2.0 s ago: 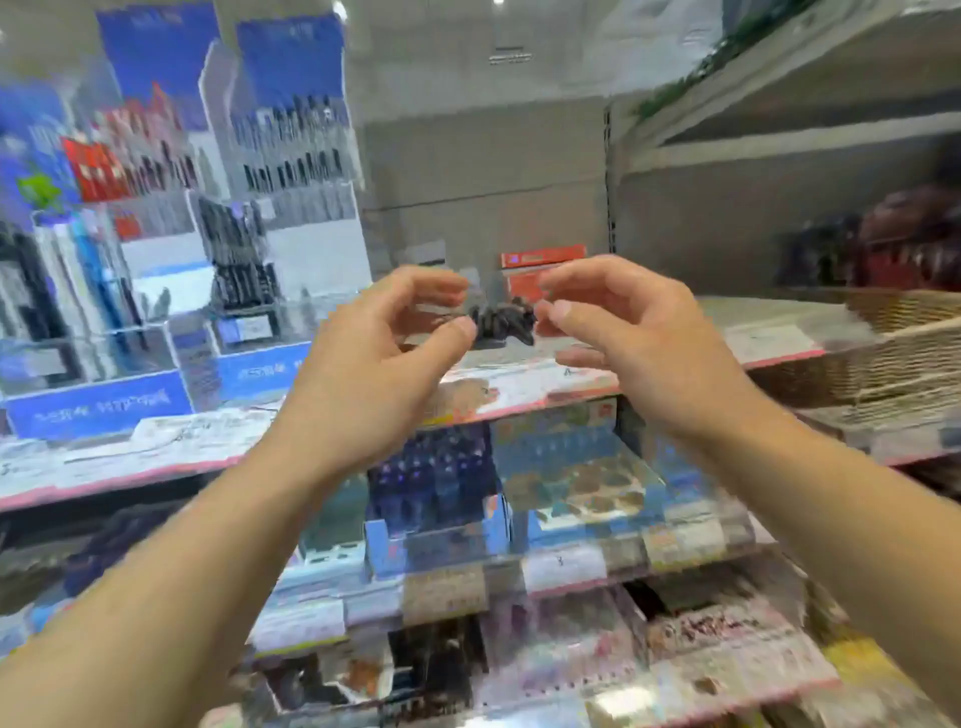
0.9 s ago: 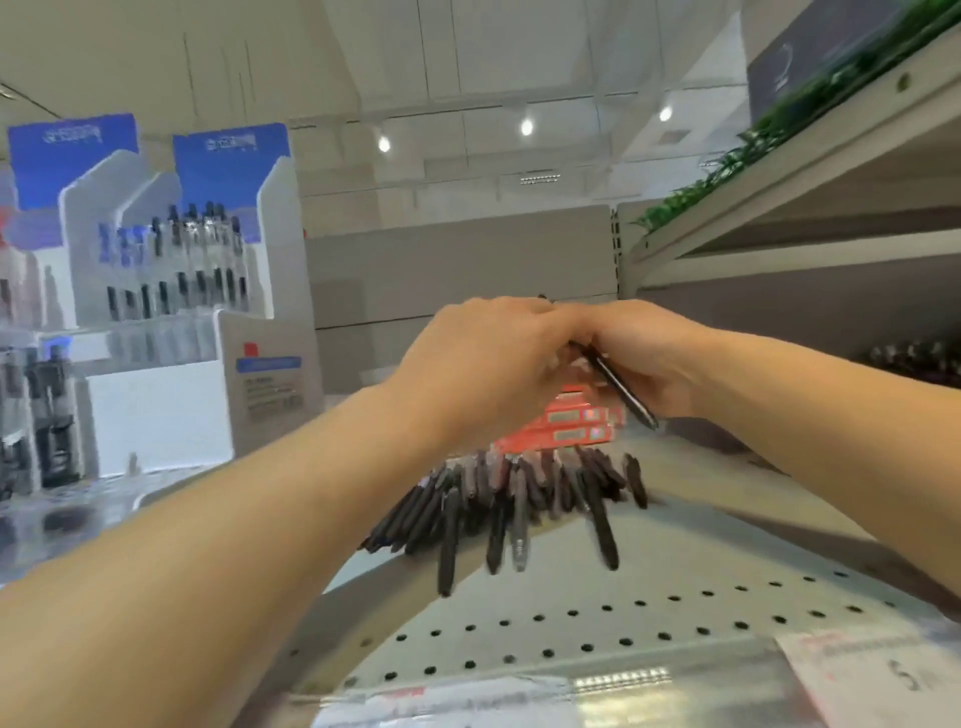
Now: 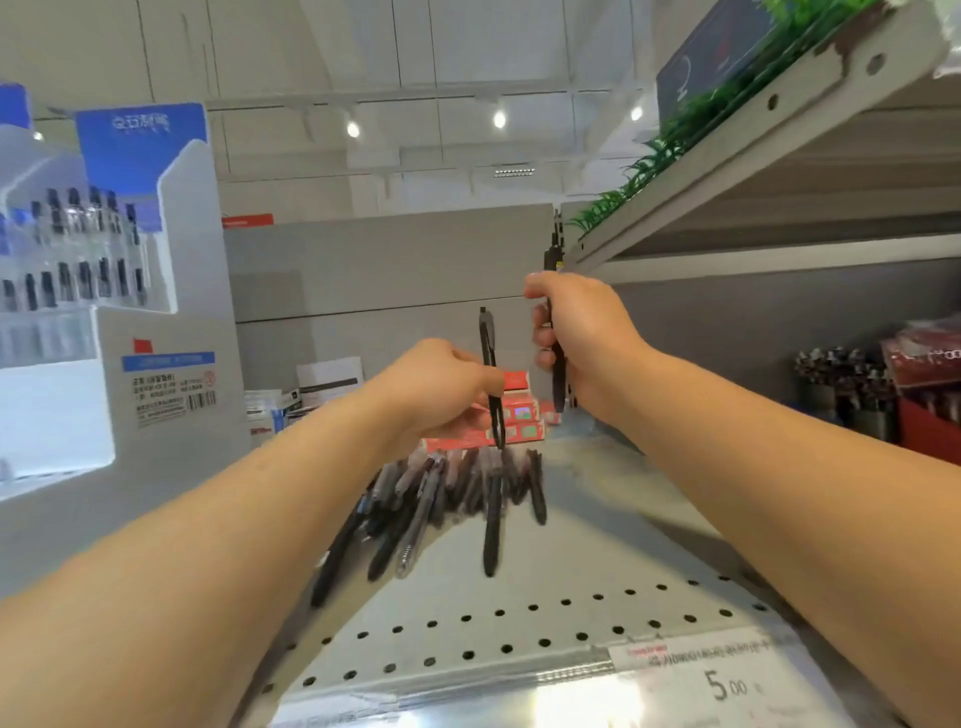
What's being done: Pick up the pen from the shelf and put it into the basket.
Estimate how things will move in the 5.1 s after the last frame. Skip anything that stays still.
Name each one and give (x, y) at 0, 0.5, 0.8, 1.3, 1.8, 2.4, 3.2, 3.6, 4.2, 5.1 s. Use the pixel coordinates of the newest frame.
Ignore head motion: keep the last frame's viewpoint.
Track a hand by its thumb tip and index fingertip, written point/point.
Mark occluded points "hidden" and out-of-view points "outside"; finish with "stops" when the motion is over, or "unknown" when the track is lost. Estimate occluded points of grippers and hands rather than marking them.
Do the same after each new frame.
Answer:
bunch of black pens: (556, 333) (564, 356) (583, 380) (605, 409) (585, 424) (597, 413) (588, 416) (585, 425) (588, 414) (587, 414)
left hand: (501, 385)/(499, 395) (515, 406)/(516, 413) (563, 478)/(558, 480) (519, 421)/(503, 441) (541, 415)/(534, 424) (534, 477)/(530, 482) (520, 423)/(507, 422) (537, 402)/(549, 406) (550, 470)/(543, 473) (508, 442)/(502, 447)
right hand: (528, 285)/(526, 294) (546, 317)/(536, 328) (559, 367)/(561, 349) (564, 353)/(568, 349) (528, 329)/(537, 352) (561, 353)/(559, 354) (539, 366)/(533, 366) (507, 383)/(521, 373) (537, 373)/(539, 362) (540, 371)/(540, 369)

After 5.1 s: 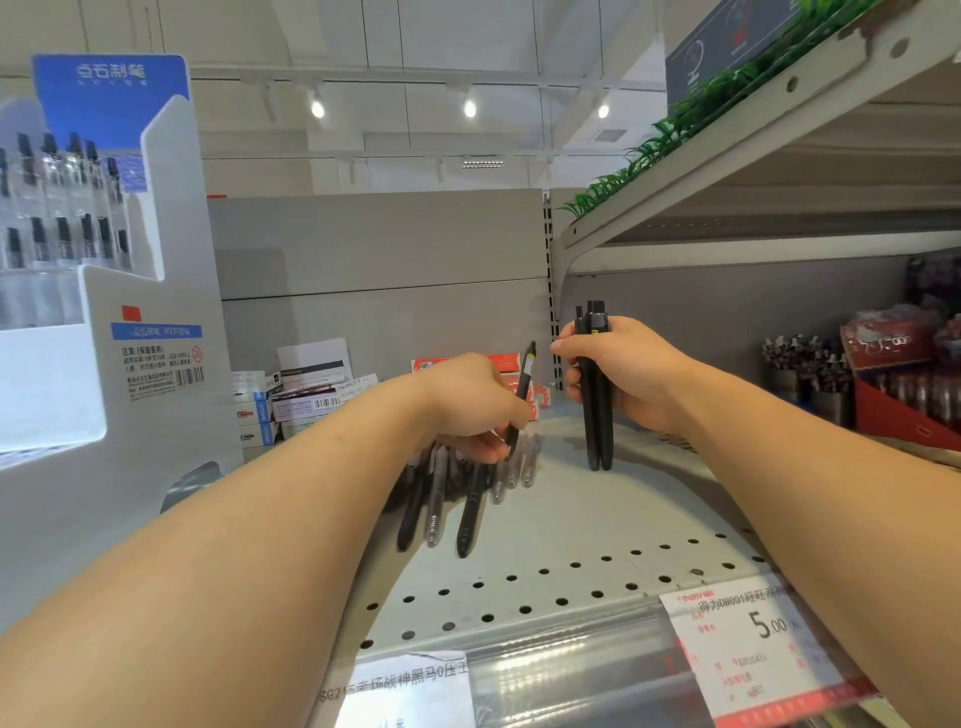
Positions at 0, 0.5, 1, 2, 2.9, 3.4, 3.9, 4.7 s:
bunch of black pens: (596, 389) (589, 390) (590, 391) (586, 391) (563, 390) (557, 393) (563, 393) (565, 381)
left hand: (520, 417)/(512, 422) (555, 421)/(547, 419) (508, 465)/(490, 461) (556, 349)/(544, 305) (475, 382)/(470, 399) (496, 436)/(488, 432) (493, 440)/(494, 414) (540, 379)/(528, 398)
right hand: (550, 347)/(550, 345) (529, 346)/(544, 353) (544, 359)/(546, 349) (540, 367)/(547, 349) (525, 367)/(528, 356) (521, 369)/(524, 362) (528, 371)/(528, 365) (534, 350)/(524, 343)

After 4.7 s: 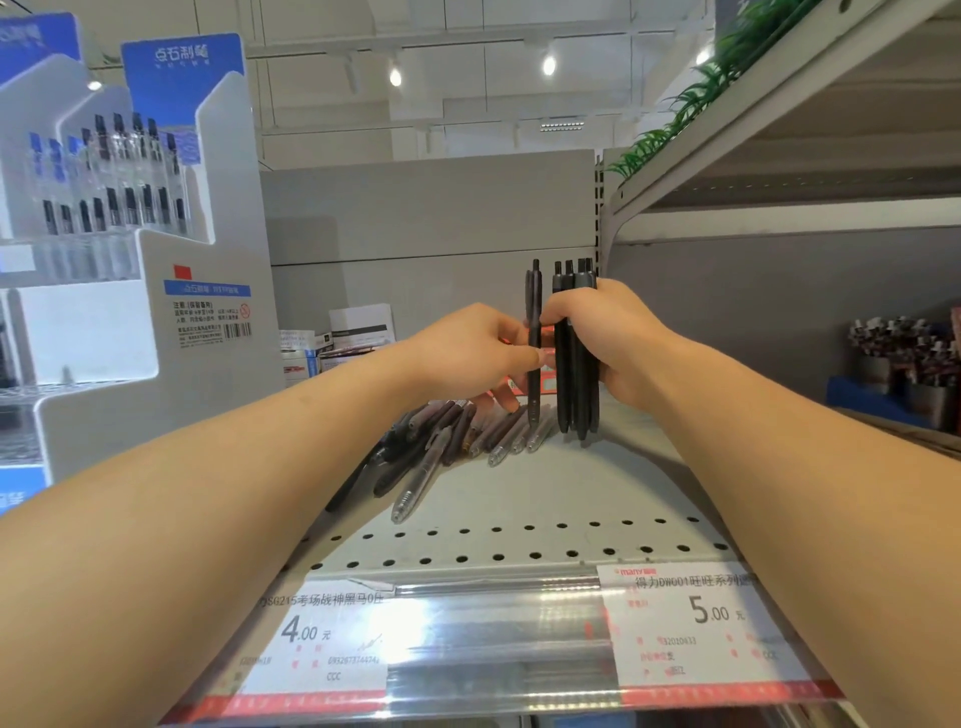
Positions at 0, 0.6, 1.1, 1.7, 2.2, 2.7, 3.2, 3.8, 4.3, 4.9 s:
bunch of black pens: (577, 353) (567, 363) (569, 366) (582, 361) (597, 331) (590, 332) (595, 365) (585, 364) (583, 365) (549, 364)
left hand: (547, 349)/(536, 367) (508, 399)/(533, 398) (519, 426)/(533, 406) (520, 353)/(518, 339) (560, 362)/(558, 332) (562, 378)/(575, 354) (460, 378)/(456, 381) (385, 391)/(384, 372) (397, 440)/(406, 408) (504, 299)/(523, 249)
right hand: (545, 319)/(537, 312) (531, 343)/(535, 320) (533, 343)/(536, 328) (551, 332)/(554, 323) (582, 296)/(580, 291) (560, 310)/(566, 292) (557, 354)/(560, 333) (551, 358)/(549, 341) (549, 359)/(547, 342) (515, 352)/(483, 322)

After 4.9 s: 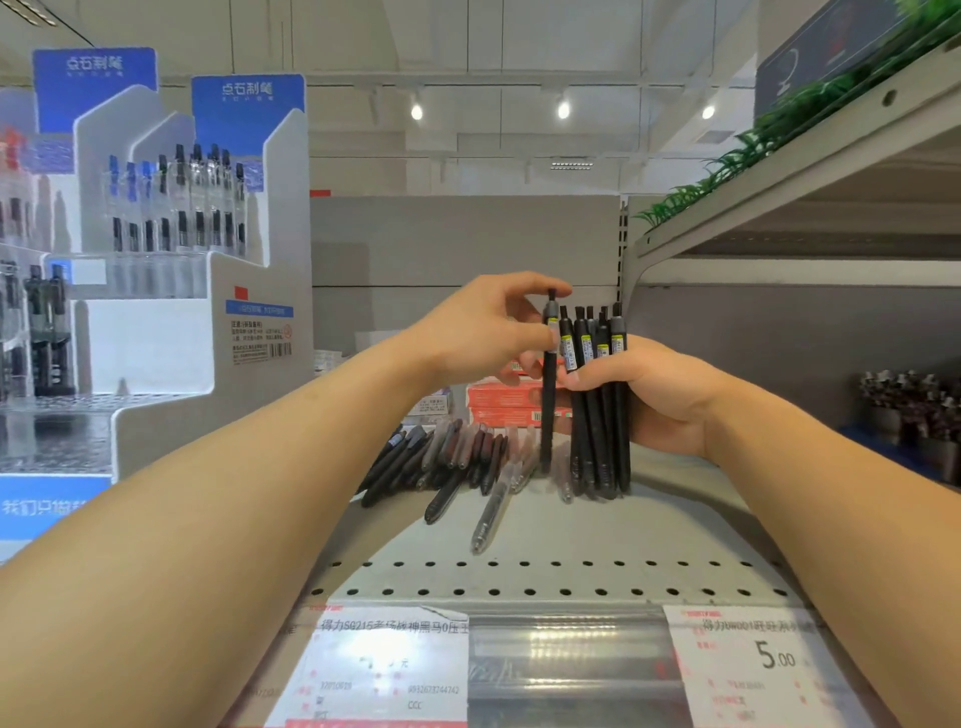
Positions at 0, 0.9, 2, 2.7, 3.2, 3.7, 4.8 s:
bunch of black pens: (596, 402) (610, 405) (940, 434) (799, 510) (828, 546) (864, 553) hidden
left hand: (551, 337)/(570, 291) (574, 360)/(573, 313) (765, 529)/(727, 500) (747, 517)/(723, 489) (753, 508)/(727, 479) (752, 526)/(723, 496) (350, 422)/(328, 425)
right hand: (561, 389)/(529, 358) (574, 395)/(561, 371) (916, 459)/(894, 431) (800, 537)/(755, 512) (817, 568)/(769, 519) (869, 546)/(783, 479) (448, 409)/(433, 367)

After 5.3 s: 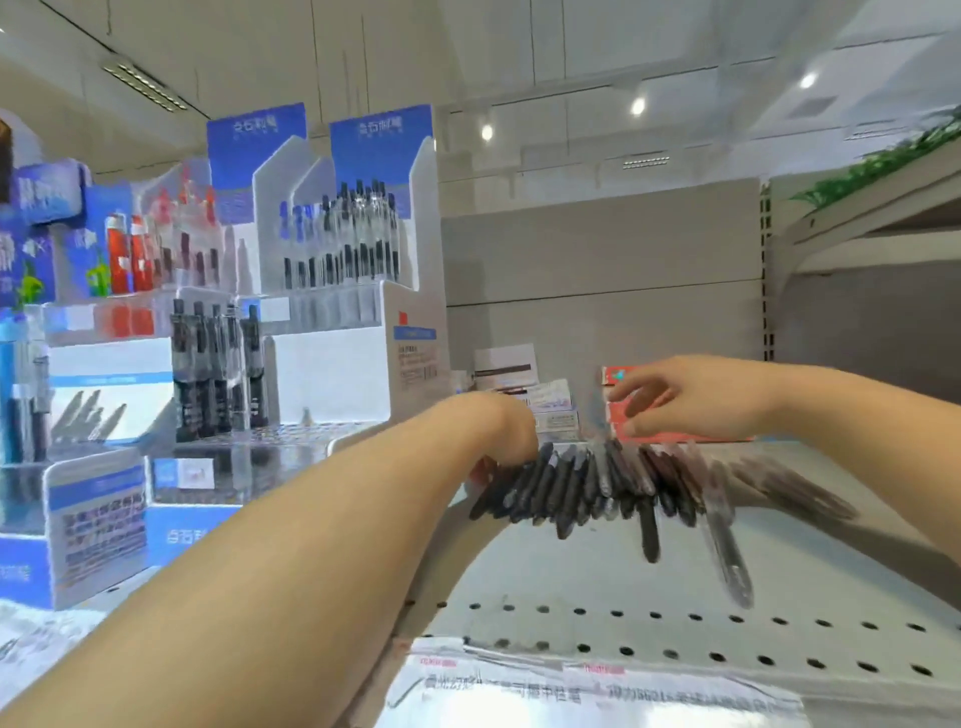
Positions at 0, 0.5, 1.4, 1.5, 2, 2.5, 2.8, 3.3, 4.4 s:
bunch of black pens: hidden (509, 441) (706, 394) (720, 400) (726, 386) (711, 356) (661, 408) (646, 439) (640, 435)
left hand: (516, 448)/(502, 471) (523, 419)/(511, 421) (666, 455)/(648, 453) (652, 462)/(646, 461) (619, 355)/(620, 338) (551, 381)/(536, 394) (496, 455)/(500, 450) (485, 464)/(483, 465) (631, 332)/(636, 354)
right hand: (615, 433)/(602, 404) (618, 430)/(602, 406) (657, 352)/(656, 375) (650, 368)/(658, 383) (646, 322)/(636, 347) (663, 300)/(671, 323) (615, 369)/(626, 385) (604, 426)/(588, 415) (606, 409)/(589, 404)

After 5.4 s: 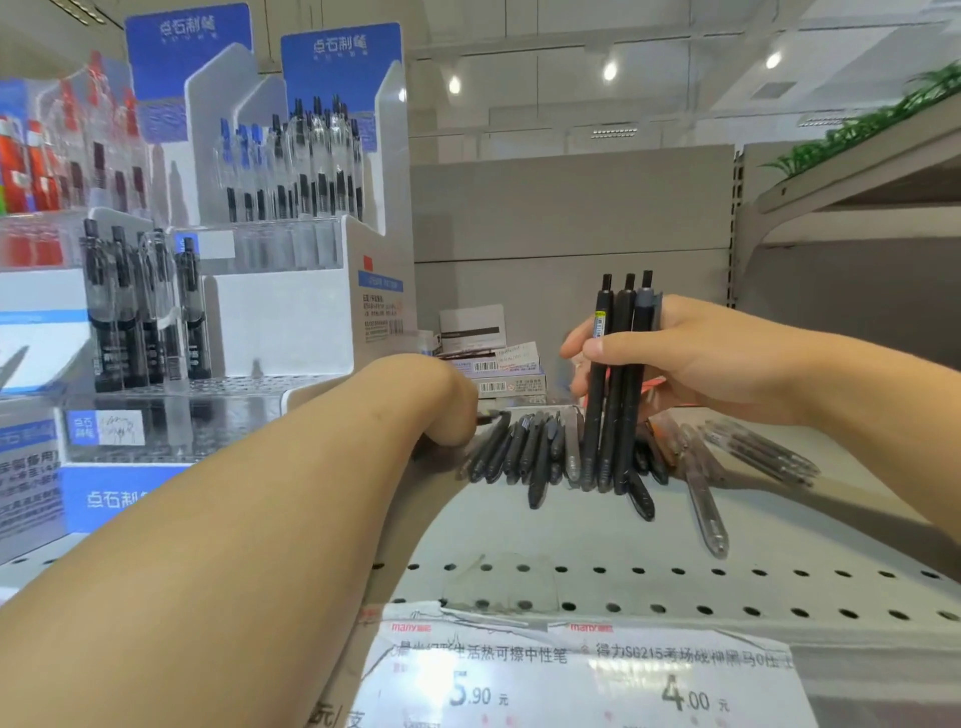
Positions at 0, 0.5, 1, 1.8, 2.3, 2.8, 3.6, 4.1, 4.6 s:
dark grey pen: hidden hidden hidden hidden hidden hidden (486, 450) (471, 457) (487, 390)
left hand: (438, 426)/(437, 437) (551, 280)/(525, 325) (576, 336)/(573, 382) (569, 258)/(579, 312) (587, 330)/(585, 316) (533, 289)/(538, 327) (497, 420)/(476, 433) (487, 433)/(473, 431) (509, 361)/(494, 381)
right hand: (581, 345)/(562, 353) (580, 346)/(574, 361) (572, 345)/(541, 346) (578, 364)/(566, 352) (574, 362)/(549, 352) (570, 372)/(563, 361) (562, 379)/(570, 362) (561, 375)/(544, 340) (565, 381)/(557, 355)

